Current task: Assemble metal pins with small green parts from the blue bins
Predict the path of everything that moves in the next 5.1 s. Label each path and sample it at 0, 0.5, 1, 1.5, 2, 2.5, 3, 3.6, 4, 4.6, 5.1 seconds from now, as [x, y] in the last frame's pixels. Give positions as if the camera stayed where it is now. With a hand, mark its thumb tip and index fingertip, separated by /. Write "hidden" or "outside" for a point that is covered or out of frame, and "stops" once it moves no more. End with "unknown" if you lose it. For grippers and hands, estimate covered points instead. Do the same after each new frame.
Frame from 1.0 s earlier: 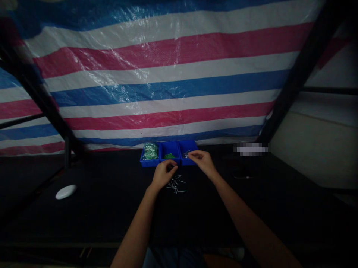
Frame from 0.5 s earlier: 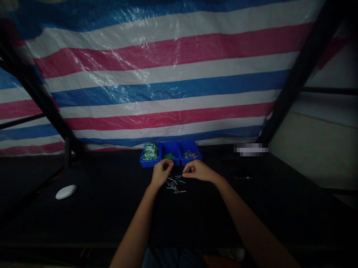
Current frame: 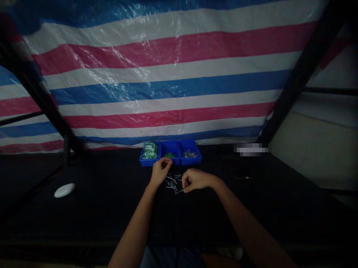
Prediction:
silver metal pin: [180, 191] [182, 166] [181, 165] [179, 166] [177, 167] [177, 165] [180, 161] [183, 162] [189, 154] [191, 155] hidden
left hand: [172, 162]/[173, 162] [183, 172]/[184, 172] [182, 171]/[183, 171] [180, 168]/[181, 167] [175, 163]/[176, 158] [176, 163]/[177, 158] [180, 167]/[179, 162] [181, 169]/[180, 164] [178, 165]/[177, 162] [172, 161]/[171, 159] [171, 160]/[170, 159]
right hand: [186, 193]/[185, 190] [183, 165]/[181, 162] [181, 162]/[178, 161] [181, 164]/[179, 166] [177, 174]/[179, 169] [177, 170]/[177, 169] [183, 161]/[180, 159] [185, 160]/[183, 157] [192, 153]/[191, 152] [193, 155]/[192, 153] [177, 180]/[171, 173]

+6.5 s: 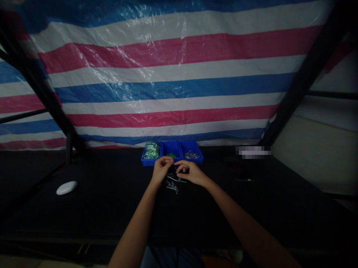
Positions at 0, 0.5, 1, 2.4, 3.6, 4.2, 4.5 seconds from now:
silver metal pin: [175, 167] [181, 161] [182, 164] [177, 165] [181, 164] stops
left hand: [174, 161]/[174, 160] [183, 170]/[185, 170] [183, 169]/[184, 170] [176, 162]/[177, 160] [182, 167]/[183, 166] stops
right hand: [178, 175]/[175, 166] [182, 165]/[181, 157] [183, 161]/[181, 160] [179, 171]/[178, 165] [181, 164]/[180, 162] stops

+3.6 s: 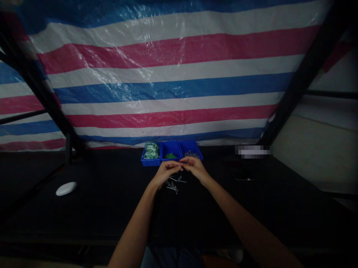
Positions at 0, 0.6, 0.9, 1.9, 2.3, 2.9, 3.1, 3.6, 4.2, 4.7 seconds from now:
silver metal pin: [181, 164] [180, 164] [180, 164] [190, 156] hidden hidden hidden hidden hidden hidden
silver metal pin: [183, 182] [183, 182] [183, 182] [183, 182] [183, 182] [182, 179] [182, 169] [181, 165] stops
left hand: [181, 167]/[183, 166] [183, 170]/[180, 167] [182, 170]/[181, 168] [179, 165]/[178, 164] [177, 164]/[176, 163] [176, 164]/[176, 162] [180, 167]/[180, 167] [183, 170]/[182, 169] [183, 171]/[183, 169] [180, 167]/[180, 164]
right hand: [181, 164]/[180, 162] [181, 166]/[179, 162] [181, 166]/[180, 164] [193, 156]/[191, 157] [187, 171]/[185, 170] [186, 179]/[184, 179] [186, 170]/[185, 171] [182, 166]/[180, 160] [181, 166]/[180, 163] [181, 166]/[181, 166]

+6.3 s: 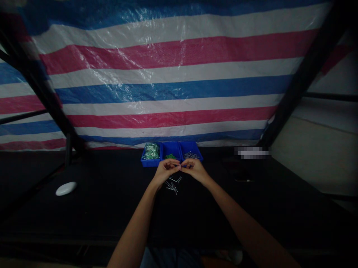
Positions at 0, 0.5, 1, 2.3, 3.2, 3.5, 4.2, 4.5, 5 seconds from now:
silver metal pin: [173, 179] [173, 179] [173, 179] [173, 179] [180, 164] stops
left hand: [181, 168]/[180, 163] [177, 165]/[177, 162] [175, 161]/[175, 161] [169, 158]/[169, 158] [179, 166]/[179, 166] [183, 171]/[182, 169] [181, 168]/[180, 166] stops
right hand: [180, 168]/[181, 167] [180, 168]/[179, 165] [183, 163]/[181, 160] [175, 179]/[175, 181] [183, 163]/[183, 159] [182, 163]/[182, 157] [180, 166]/[178, 164] stops

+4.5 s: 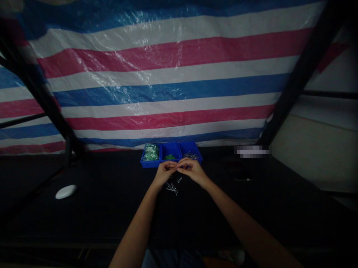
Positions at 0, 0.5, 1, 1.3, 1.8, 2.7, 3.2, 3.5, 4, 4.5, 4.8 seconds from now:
silver metal pin: [177, 166] [178, 166] [182, 165] [181, 165] [179, 164] [192, 152] hidden hidden hidden hidden hidden
silver metal pin: [179, 179] [179, 179] [179, 179] [179, 179] [179, 179] [179, 179] [179, 179] [179, 179] [180, 179] [178, 166] [178, 167]
left hand: [179, 168]/[179, 166] [180, 168]/[179, 167] [183, 170]/[184, 171] [181, 167]/[183, 167] [178, 166]/[179, 164] [179, 172]/[180, 171] [173, 162]/[173, 162] [170, 160]/[170, 161] [170, 160]/[170, 161] [177, 166]/[177, 166] [179, 166]/[179, 166]
right hand: [178, 169]/[177, 168] [179, 167]/[178, 166] [183, 162]/[181, 159] [182, 166]/[178, 164] [181, 166]/[179, 165] [192, 154]/[191, 155] [181, 173]/[178, 170] [182, 179]/[178, 178] [184, 179]/[182, 179] [180, 169]/[179, 168] [179, 168]/[179, 168]

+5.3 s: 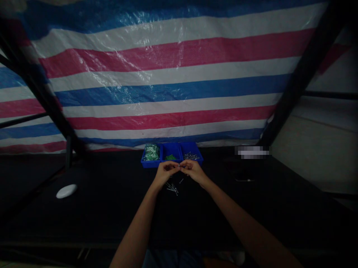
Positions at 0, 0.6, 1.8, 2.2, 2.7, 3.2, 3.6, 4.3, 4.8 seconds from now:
silver metal pin: [180, 167] [176, 166] [180, 165] [183, 162] [186, 157] hidden hidden hidden hidden
silver metal pin: [181, 181] [181, 181] [181, 181] [181, 181] [181, 181] [181, 181] [179, 168] [180, 166] [179, 166]
left hand: [180, 168]/[180, 167] [176, 164]/[177, 165] [180, 167]/[181, 171] [182, 170]/[183, 170] [177, 165]/[177, 165] [173, 161]/[173, 163] [176, 164]/[176, 166] [181, 170]/[181, 170] [179, 168]/[178, 167]
right hand: [179, 168]/[180, 167] [179, 172]/[177, 163] [182, 163]/[181, 162] [185, 160]/[183, 160] [187, 161]/[185, 158] [183, 184]/[180, 182] [181, 171]/[180, 170] [181, 167]/[180, 168] [181, 167]/[180, 166]

